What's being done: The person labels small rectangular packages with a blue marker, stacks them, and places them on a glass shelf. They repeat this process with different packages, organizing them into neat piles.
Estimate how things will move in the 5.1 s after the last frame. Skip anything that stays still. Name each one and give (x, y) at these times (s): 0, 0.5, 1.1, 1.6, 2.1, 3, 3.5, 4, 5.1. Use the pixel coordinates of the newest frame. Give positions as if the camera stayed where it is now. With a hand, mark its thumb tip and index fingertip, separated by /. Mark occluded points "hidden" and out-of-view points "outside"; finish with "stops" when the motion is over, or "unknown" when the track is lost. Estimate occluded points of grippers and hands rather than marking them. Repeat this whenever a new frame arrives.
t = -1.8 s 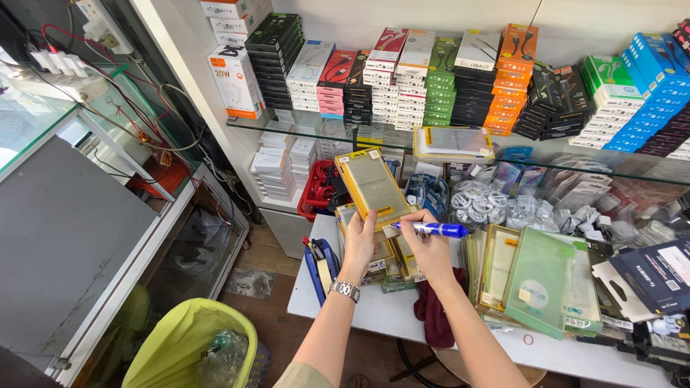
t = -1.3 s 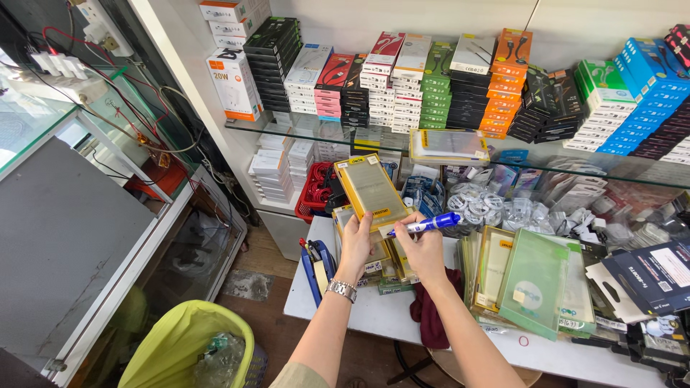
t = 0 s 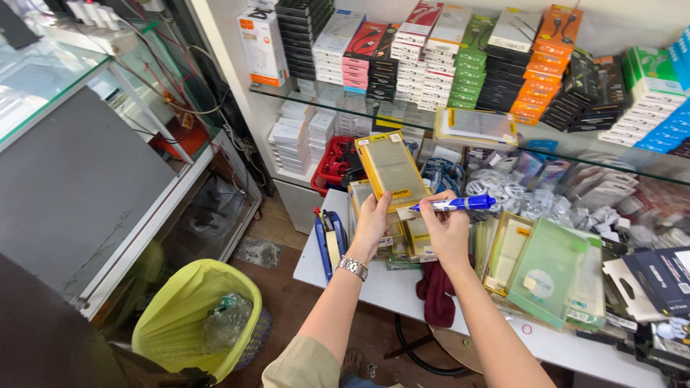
blue marker: (455, 204) (443, 210) (445, 209) (444, 209) (442, 210) (461, 205) (451, 209) (456, 208) (458, 207)

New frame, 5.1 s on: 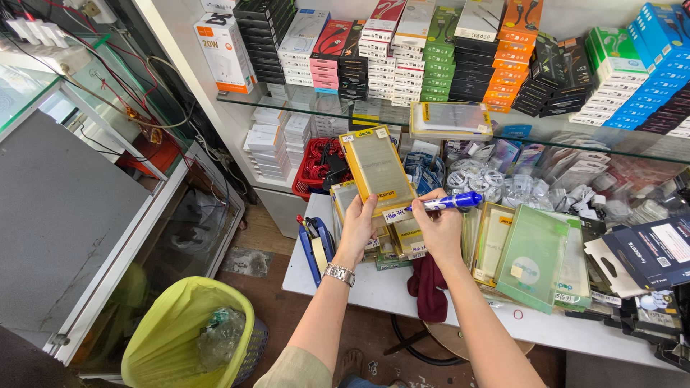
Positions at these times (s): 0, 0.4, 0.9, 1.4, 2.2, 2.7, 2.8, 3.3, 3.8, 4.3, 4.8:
blue marker: (445, 203) (445, 201) (449, 197) (429, 199) (422, 192) (434, 206) (438, 205) (405, 229) (382, 274) (381, 279) (376, 284)
yellow-edged clear package: (377, 172) (378, 171) (378, 171) (380, 189) (362, 207) stops
left hand: (373, 194)/(380, 196) (373, 194)/(380, 196) (372, 193)/(379, 195) (370, 200)/(375, 213) (361, 206)/(368, 201) (386, 201)/(394, 204) (394, 200)/(400, 202) (362, 204)/(369, 208) (355, 240)/(363, 244) (371, 275)/(369, 271) (385, 263)/(388, 261)
right hand: (414, 201)/(419, 207) (414, 202)/(419, 207) (417, 199)/(420, 204) (403, 202)/(410, 189) (402, 190)/(396, 196) (412, 206)/(415, 205) (413, 207)/(416, 205) (409, 228)/(404, 219) (392, 270)/(388, 278) (395, 295)/(397, 281) (429, 238)/(434, 231)

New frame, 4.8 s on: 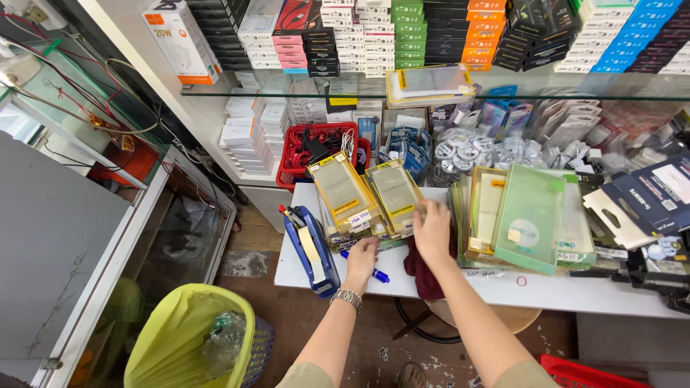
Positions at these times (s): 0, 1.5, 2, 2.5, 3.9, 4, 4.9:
stack of yellow labeled packages: hidden (336, 183) (340, 185) (343, 176) (343, 186) (349, 185) (431, 231)
left hand: (374, 244)/(378, 242) (314, 212)/(323, 212) (327, 199)/(310, 199) (329, 173)/(327, 180) (320, 186)/(331, 194) (325, 184)/(332, 194) (402, 218)/(411, 219)
right hand: (417, 215)/(422, 208) (422, 211)/(433, 200) (364, 191)/(372, 183) (363, 168)/(367, 175) (358, 183)/(363, 192) (362, 180)/(370, 187) (457, 218)/(438, 221)

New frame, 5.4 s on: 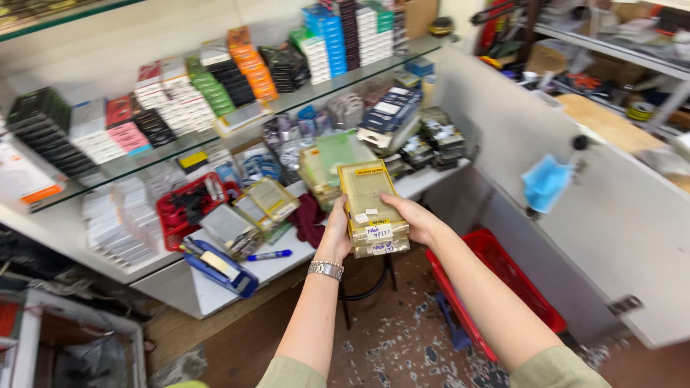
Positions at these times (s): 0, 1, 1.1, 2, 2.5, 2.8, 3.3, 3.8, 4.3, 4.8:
stack of yellow labeled packages: (372, 205) outside outside outside outside outside outside outside outside outside
left hand: (344, 195)/(363, 197) (621, 322)/(644, 344) (656, 339)/(678, 363) outside outside outside outside outside outside outside
right hand: (383, 194)/(372, 202) (687, 372)/(645, 359) outside/(676, 382) outside outside outside outside outside outside outside

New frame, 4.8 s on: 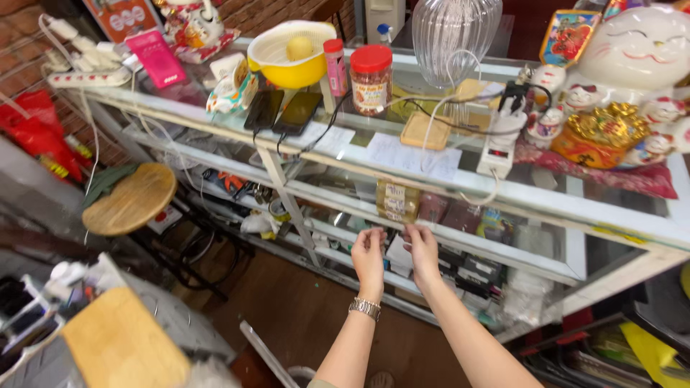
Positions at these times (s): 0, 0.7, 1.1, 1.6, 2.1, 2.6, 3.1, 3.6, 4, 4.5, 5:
left hand: (376, 230)/(383, 233) (382, 301)/(389, 300) outside outside outside outside outside outside outside outside outside
right hand: (412, 227)/(409, 229) (409, 298)/(407, 295) outside outside outside outside outside outside outside outside outside

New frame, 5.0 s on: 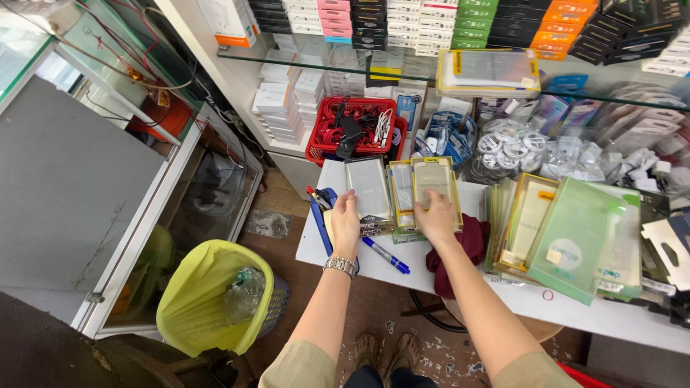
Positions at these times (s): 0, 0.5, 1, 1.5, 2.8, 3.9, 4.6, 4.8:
yellow-edged clear package: (436, 192) (441, 192) (441, 192) (441, 192) (441, 192) (441, 192) (435, 185) (449, 167)
clear gray package with black end: (369, 191) (368, 186) (374, 183) (371, 182) (412, 157) (403, 174) (369, 196) (381, 195)
clear gray package with black end: hidden (375, 222) (375, 222) (375, 222) (391, 181) hidden hidden hidden
left hand: (351, 197)/(354, 190) (347, 199)/(355, 200) (353, 198)/(353, 196) (351, 195)/(343, 195) (368, 192)/(373, 193) (382, 170)/(389, 174) (357, 202)/(350, 196) (371, 202)/(362, 192)
right hand: (417, 203)/(429, 190) (389, 201)/(392, 196) (398, 199)/(398, 191) (389, 192)/(393, 191) (446, 171)/(440, 173) (436, 182)/(431, 179) (443, 195)/(444, 194) (459, 177)/(456, 179)

